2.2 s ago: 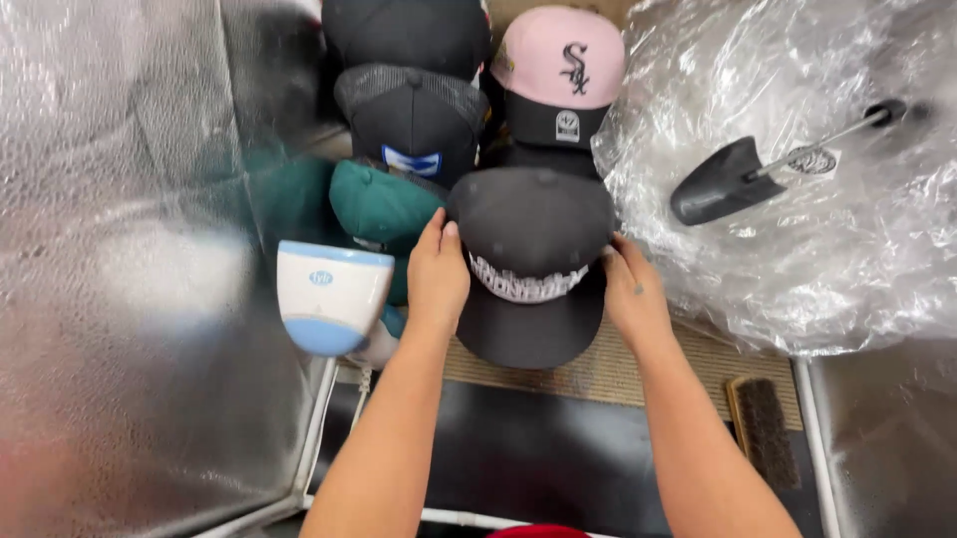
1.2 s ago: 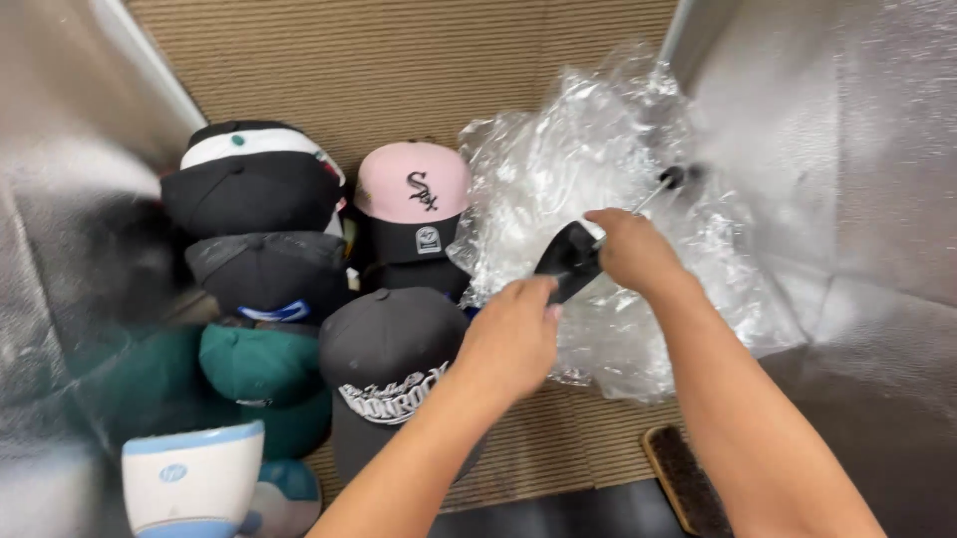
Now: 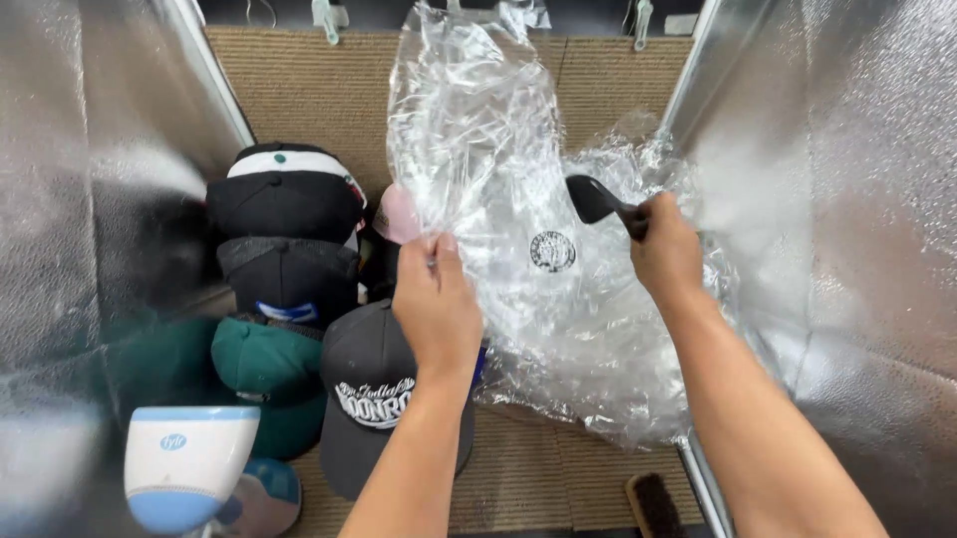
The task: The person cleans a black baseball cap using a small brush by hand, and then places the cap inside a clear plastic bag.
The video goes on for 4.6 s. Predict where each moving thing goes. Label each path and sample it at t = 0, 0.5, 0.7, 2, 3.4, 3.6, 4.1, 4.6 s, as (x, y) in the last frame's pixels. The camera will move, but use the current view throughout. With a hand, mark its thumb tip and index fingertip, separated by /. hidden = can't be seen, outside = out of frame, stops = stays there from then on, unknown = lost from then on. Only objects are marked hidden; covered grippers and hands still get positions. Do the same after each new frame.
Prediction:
clear plastic bag: (481, 194) (527, 537) outside outside outside outside outside outside
black shoe tree with metal rod: (613, 206) (576, 247) (544, 265) stops
left hand: (446, 243)/(449, 250) outside outside outside outside outside outside outside
right hand: (636, 231)/(647, 215) (612, 271)/(594, 253) (603, 373)/(599, 392) outside outside outside outside/(614, 493) (558, 534)/(593, 509)

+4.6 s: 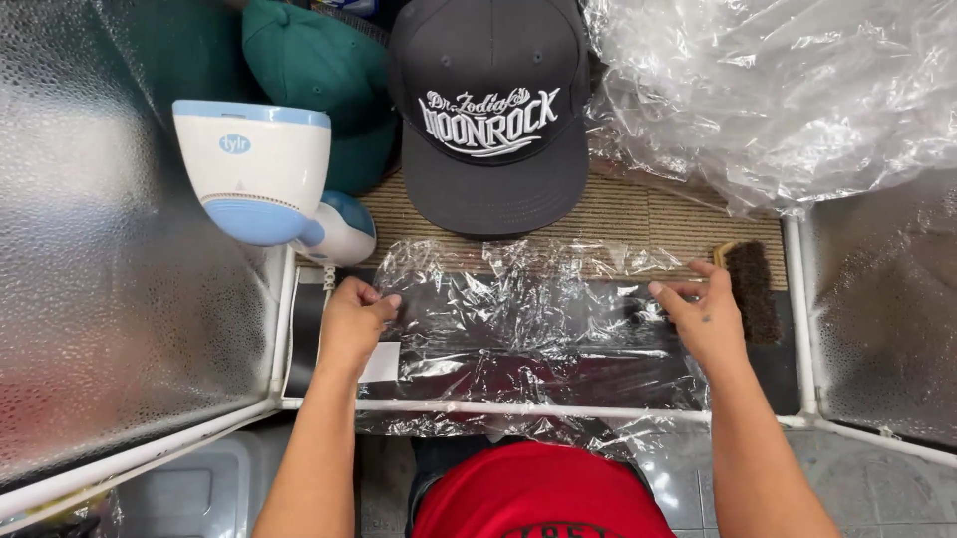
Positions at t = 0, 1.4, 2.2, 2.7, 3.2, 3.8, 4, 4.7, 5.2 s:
black Moonrock baseball cap: (490, 111) (490, 111) (490, 111) (490, 111) (496, 110) (869, 278) outside (804, 354) (711, 392)
clear plastic bag: (531, 341) (527, 336) (531, 337) (536, 335) (537, 336) (537, 336) (537, 336) (532, 339) (560, 350)
left hand: (394, 299)/(377, 302) (387, 272)/(356, 263) (403, 307)/(345, 287) (488, 330)/(455, 277) (437, 210)/(425, 194) (622, 314)/(639, 302) (653, 326)/(709, 321) (636, 335)/(676, 331) (719, 364)/(719, 366)
right hand: (660, 287)/(697, 269) (678, 242)/(691, 241) (661, 275)/(694, 245) (649, 220)/(687, 188) (532, 48)/outside (921, 354)/(907, 295) outside (853, 390)/(836, 357) (740, 370)/(725, 345)

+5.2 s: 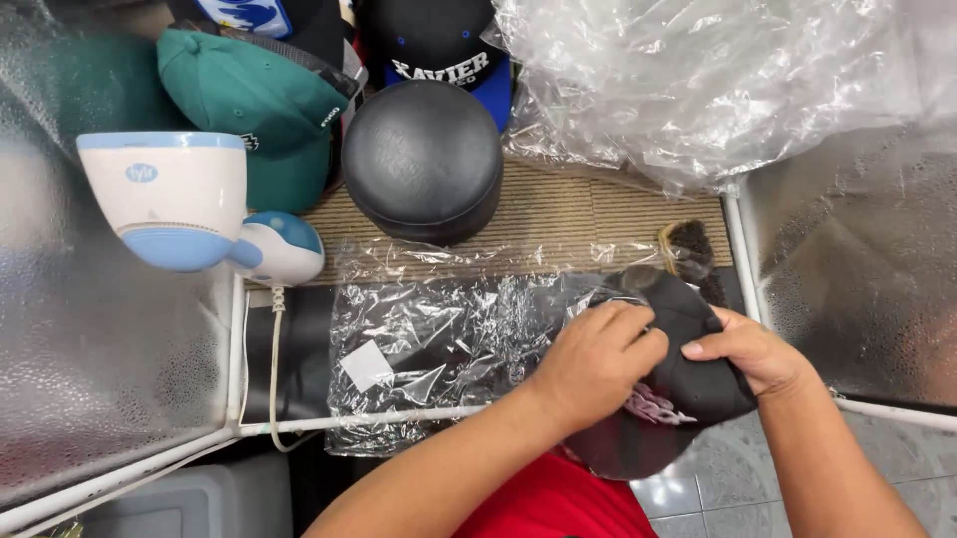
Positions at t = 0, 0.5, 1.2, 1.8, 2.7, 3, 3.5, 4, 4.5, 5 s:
black Moonrock baseball cap: (665, 374) (534, 323) (464, 338) (426, 333) (513, 339) stops
clear plastic bag: (486, 347) (497, 334) (485, 332) (469, 330) (587, 327) (592, 328) (588, 333) (602, 335) (585, 336) (588, 334)
left hand: (647, 344)/(646, 346) (709, 374)/(703, 393) (712, 396)/(711, 409) (675, 377)/(689, 379) (574, 217)/(566, 223) (665, 233)/(650, 211) (649, 193)/(642, 194) (671, 187)/(676, 183) (674, 202)/(677, 194) (682, 209)/(689, 184)
right hand: (685, 349)/(672, 326) (628, 348)/(609, 328) (495, 349)/(472, 339) (542, 369)/(518, 377) (752, 435)/(764, 423) (766, 455)/(740, 439) (744, 436)/(742, 436) (740, 452)/(755, 448) (735, 467)/(747, 459) (732, 468)/(753, 461)

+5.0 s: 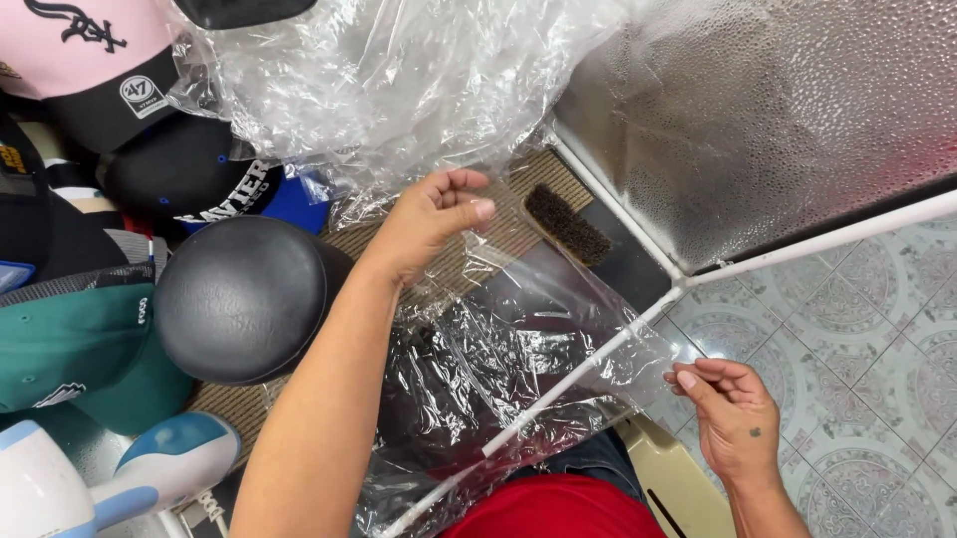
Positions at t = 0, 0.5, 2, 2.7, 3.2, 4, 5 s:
black Moonrock baseball cap: (446, 389) (446, 389) (472, 396) (481, 365) (484, 353) (494, 404) (502, 409)
clear plastic bag: (486, 366) (487, 369) (503, 337) (511, 313) (510, 280) (486, 349) (492, 358)
left hand: (488, 213)/(486, 184) (460, 219)/(482, 218) (438, 283)/(432, 274) (399, 240)/(403, 264) (366, 255)/(382, 288) (363, 339)/(380, 361) (391, 407)/(408, 376)
right hand: (686, 384)/(698, 367) (686, 384)/(696, 367) (669, 304)/(656, 287) (613, 317)/(611, 306) (628, 323)/(623, 319) (590, 336)/(596, 306) (593, 386)/(561, 319)

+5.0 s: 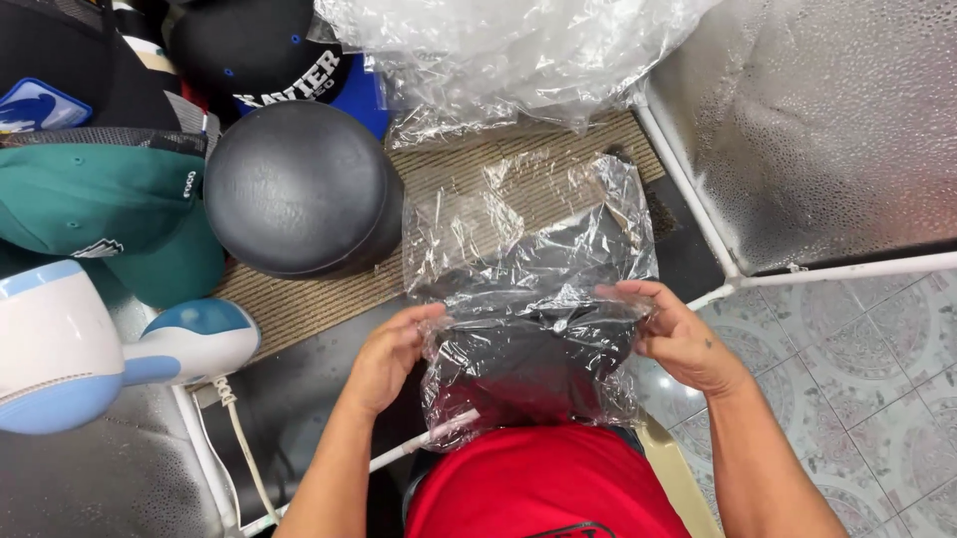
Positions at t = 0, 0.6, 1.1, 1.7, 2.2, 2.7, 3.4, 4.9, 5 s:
black Moonrock baseball cap: (531, 359) (556, 392) (532, 264) (536, 300) (547, 320) stops
clear plastic bag: (531, 306) (548, 361) (530, 275) (539, 303) (518, 309) (510, 288) (563, 299) (561, 317) (560, 314)
left hand: (415, 334)/(436, 308) (419, 374)/(418, 363) (432, 265)/(434, 266) (422, 289)/(427, 290) (419, 312)/(393, 301) (644, 217)/(650, 213) (613, 208)/(618, 216) (625, 195)/(631, 203) (636, 194)/(643, 197)
right hand: (633, 356)/(614, 282) (685, 356)/(654, 337) (603, 230)/(605, 203) (607, 227)/(605, 206) (654, 245)/(660, 228) (638, 327)/(630, 319) (651, 352)/(639, 357) (648, 347)/(638, 358) (644, 346)/(633, 355)

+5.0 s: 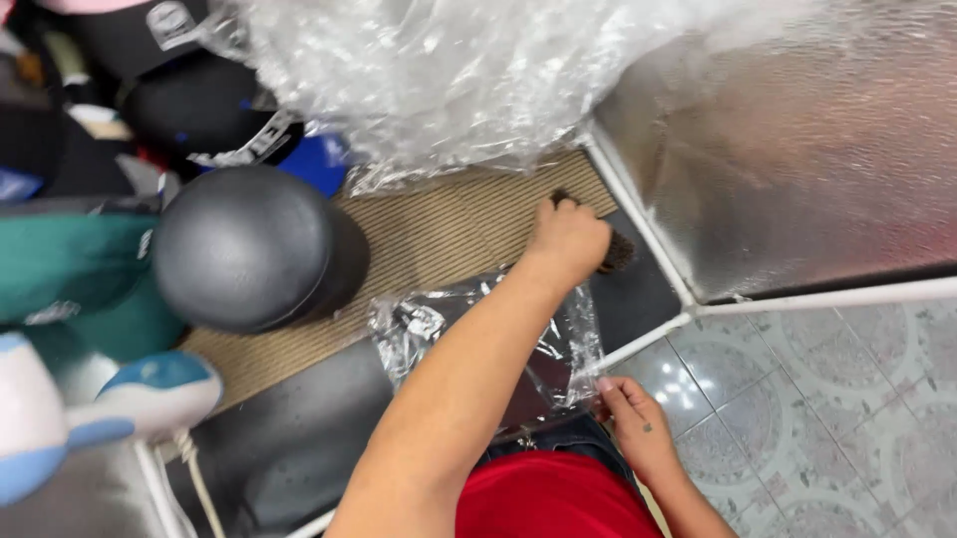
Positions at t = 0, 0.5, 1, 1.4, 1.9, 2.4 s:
clear plastic bag: (526, 356) (448, 383) (456, 386) (469, 386) (469, 392) (499, 372)
left hand: (588, 240)/(597, 241) (373, 429)/(366, 419) (408, 447)/(410, 464) (419, 451)/(433, 457) (420, 459)/(432, 475) (417, 374)/(392, 368)
right hand: (608, 385)/(599, 393) (438, 328)/(427, 316) (357, 322)/(368, 317) (365, 321)/(381, 320) (352, 329)/(384, 317) (560, 292)/(575, 273)

